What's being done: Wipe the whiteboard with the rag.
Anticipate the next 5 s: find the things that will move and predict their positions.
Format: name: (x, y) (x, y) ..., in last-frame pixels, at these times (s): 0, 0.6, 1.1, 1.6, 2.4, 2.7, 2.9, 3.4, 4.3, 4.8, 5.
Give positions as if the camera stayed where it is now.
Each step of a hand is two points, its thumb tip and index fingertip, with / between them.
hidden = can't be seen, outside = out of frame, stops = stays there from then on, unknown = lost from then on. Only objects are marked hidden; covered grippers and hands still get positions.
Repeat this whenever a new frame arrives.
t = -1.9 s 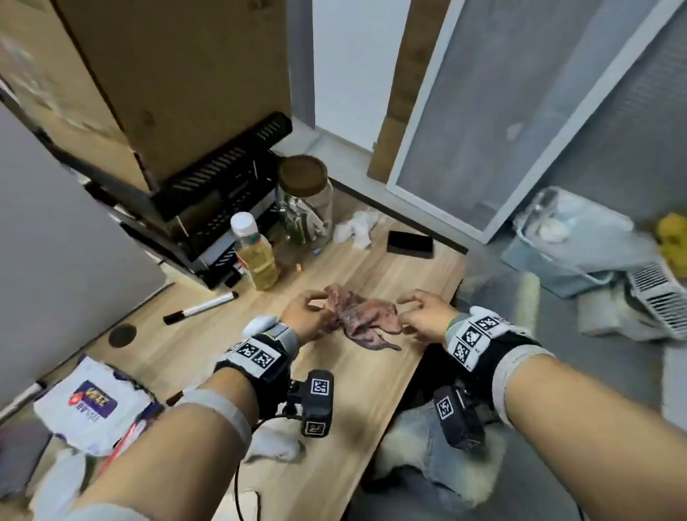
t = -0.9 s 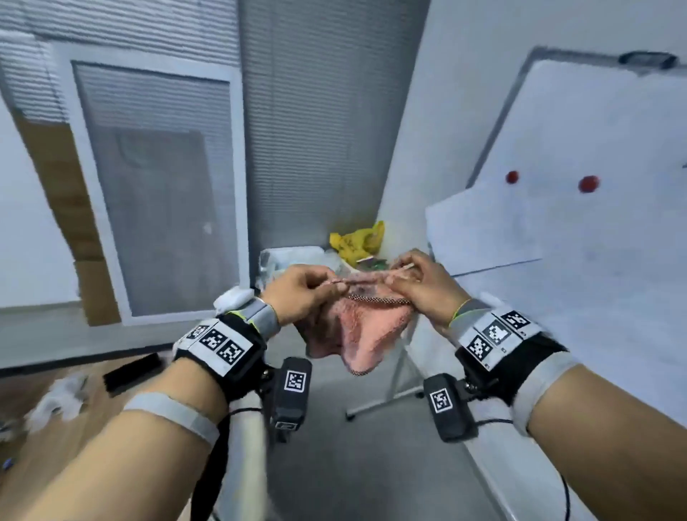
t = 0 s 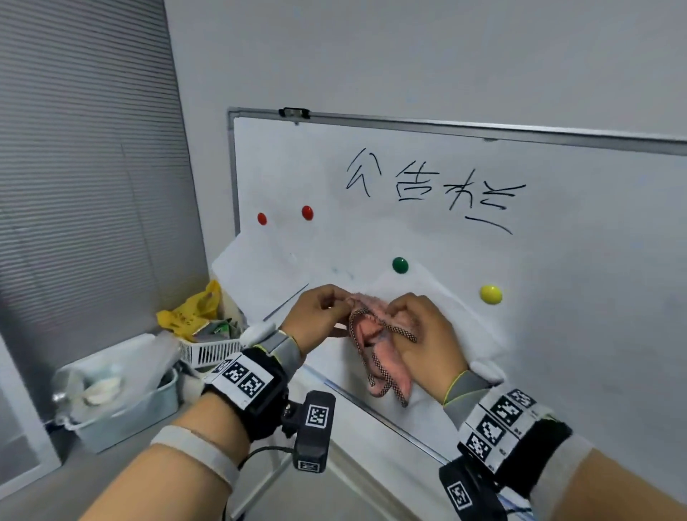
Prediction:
pink rag: (379, 346) (323, 271) (324, 296) (328, 313) (348, 299) (346, 325) (327, 323) (281, 354) (253, 345) (238, 338) (264, 357)
left hand: (347, 305)/(353, 306) (297, 226)/(300, 217) (290, 287)/(289, 282) (292, 342)/(294, 346) (308, 346)/(308, 346) (309, 349)/(309, 347) (303, 354)/(304, 354) (242, 334)/(264, 340) (236, 341)/(262, 346) (227, 340)/(260, 351) (229, 339)/(262, 350)
right hand: (390, 338)/(387, 321) (337, 295)/(326, 271) (342, 304)/(328, 284) (342, 316)/(340, 309) (368, 304)/(361, 299) (360, 319)/(361, 327) (344, 327)/(341, 324) (285, 365)/(279, 359) (260, 363)/(257, 343) (249, 351)/(238, 333) (280, 376)/(264, 358)

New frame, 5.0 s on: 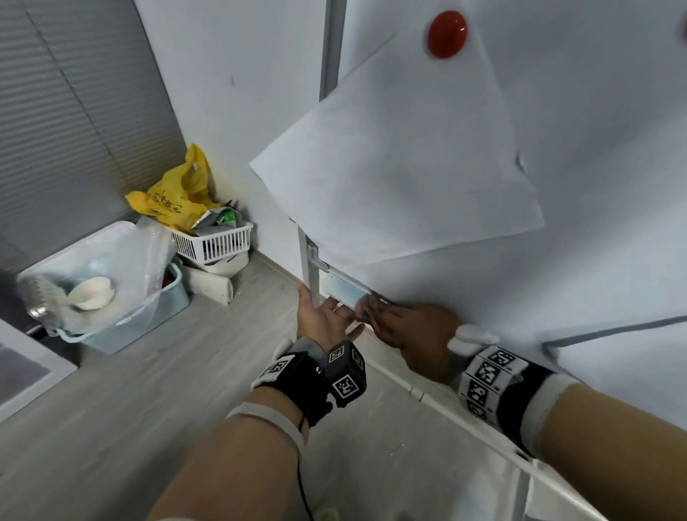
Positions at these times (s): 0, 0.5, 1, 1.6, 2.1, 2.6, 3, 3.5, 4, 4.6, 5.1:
pink rag: (368, 310) (338, 293) (319, 272) (333, 276) (431, 336) (510, 383) (496, 366) (514, 381) (551, 403) (635, 453) (660, 468)
left hand: (302, 281)/(348, 288) (297, 279)/(346, 290) (297, 283)/(348, 289) (302, 279)/(351, 287) (333, 291)/(374, 297) (401, 314)/(418, 323) (429, 317)/(456, 326) (424, 314)/(450, 325) (442, 318)/(457, 326) (494, 356)/(481, 355) (573, 428)/(574, 420)
right hand: (405, 343)/(368, 311) (364, 319)/(339, 295) (345, 297)/(340, 285) (341, 298)/(334, 276) (461, 352)/(432, 330) (544, 430)/(509, 390) (521, 387)/(484, 363) (548, 407)/(511, 371) (589, 425)/(546, 399) outside/(630, 443) outside/(660, 465)

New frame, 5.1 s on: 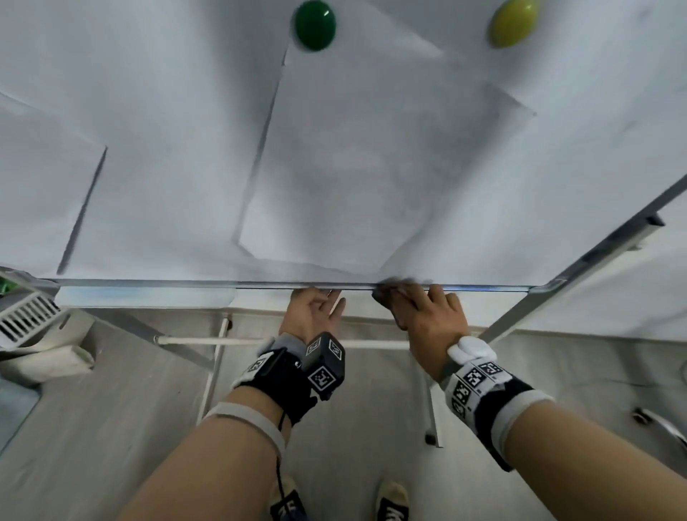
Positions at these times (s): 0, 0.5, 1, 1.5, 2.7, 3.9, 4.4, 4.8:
pink rag: (389, 294) (448, 297) (503, 309) (558, 307) (544, 290) (627, 166) outside outside
left hand: (330, 301)/(322, 295) (409, 300)/(404, 297) (422, 296)/(419, 293) (439, 301)/(435, 296) (433, 294)/(427, 290) (466, 256)/(486, 270) unknown
right hand: (424, 320)/(388, 292) (471, 330)/(457, 307) (512, 330)/(505, 294) (567, 318)/(573, 308) (550, 284)/(542, 286) (647, 152)/(650, 132) outside (644, 81)/(634, 20)

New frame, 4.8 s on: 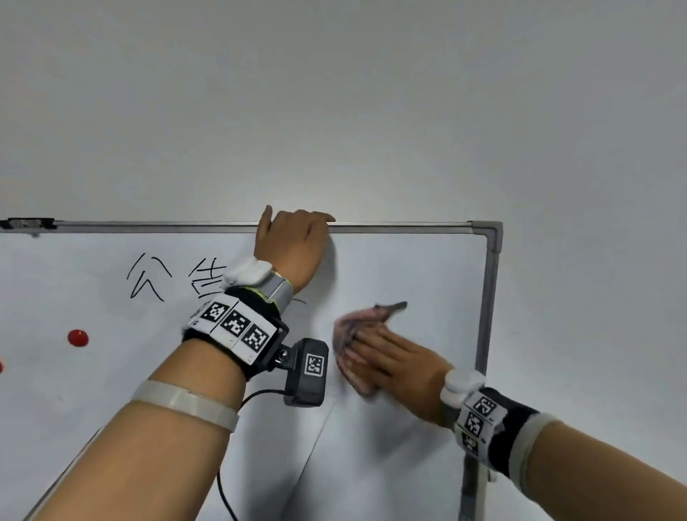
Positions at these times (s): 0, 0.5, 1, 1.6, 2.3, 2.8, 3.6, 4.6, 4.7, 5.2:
pink rag: (360, 344) (365, 373) (415, 403) (392, 457) (370, 402) (366, 412) (393, 333) (417, 435) (411, 413) (424, 411)
left hand: (311, 219)/(335, 221) (321, 227)/(333, 223) (354, 238)/(347, 225) (351, 245)/(348, 223) (344, 275)/(343, 231) (297, 403)/(296, 383) (303, 402)/(309, 379) (352, 434)/(346, 410) (381, 446)/(378, 423) (421, 422)/(412, 419)
right hand: (380, 379)/(351, 358) (395, 398)/(361, 378) (445, 421)/(413, 408) (407, 456)/(386, 444) (388, 415)/(364, 405) (382, 431)/(363, 422) (402, 374)/(382, 358) (442, 468)/(419, 452) (435, 438)/(407, 429) (446, 423)/(445, 394)

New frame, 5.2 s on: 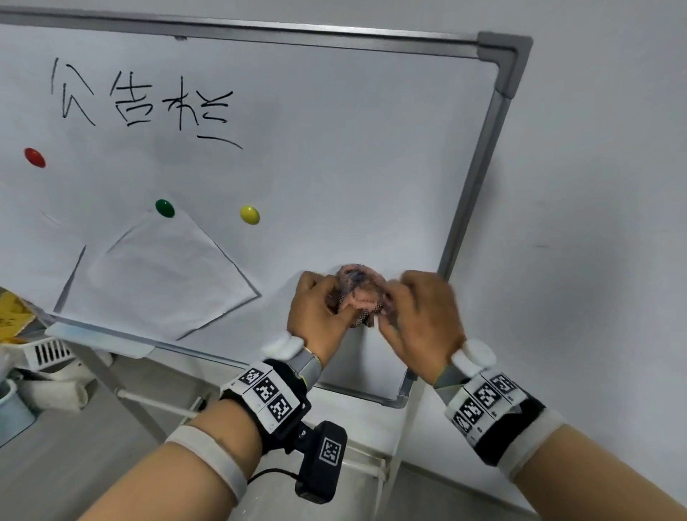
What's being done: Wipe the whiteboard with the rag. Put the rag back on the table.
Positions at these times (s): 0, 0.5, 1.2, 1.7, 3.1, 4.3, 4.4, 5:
pink rag: (362, 294) (373, 285) (369, 324) (284, 339) outside hidden hidden hidden
left hand: (359, 304)/(348, 299) (385, 296)/(362, 289) (380, 321)/(370, 334) (297, 336)/(295, 348) outside unknown
right hand: (383, 312)/(386, 282) (422, 301)/(432, 317) (427, 308)/(431, 323) (432, 310)/(427, 314) outside unknown

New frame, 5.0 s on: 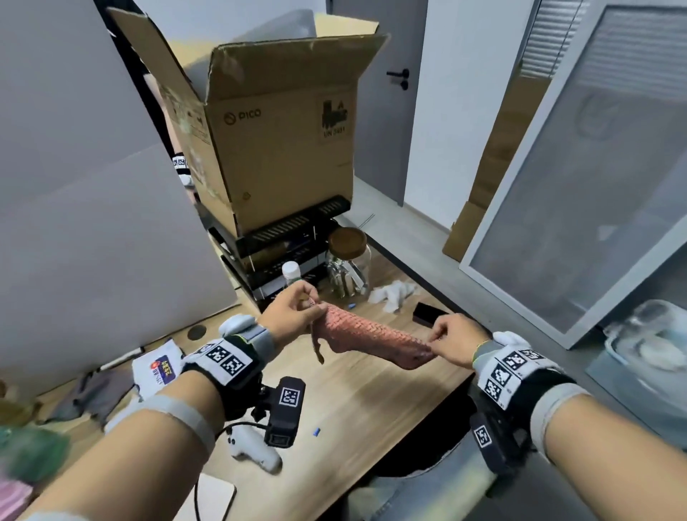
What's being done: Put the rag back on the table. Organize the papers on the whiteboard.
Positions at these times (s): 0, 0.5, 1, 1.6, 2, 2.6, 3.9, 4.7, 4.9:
pink rag: (368, 337) (322, 332) (340, 348) (360, 368) (356, 360) hidden hidden hidden hidden
left hand: (323, 309)/(320, 303) (324, 255)/(321, 243) (310, 321)/(327, 342) (338, 359)/(337, 351) (338, 330)/(330, 313) outside unknown
right hand: (431, 346)/(431, 345) (331, 321)/(351, 339) (353, 331)/(340, 324) (369, 364)/(370, 358) (394, 342)/(413, 334) outside unknown

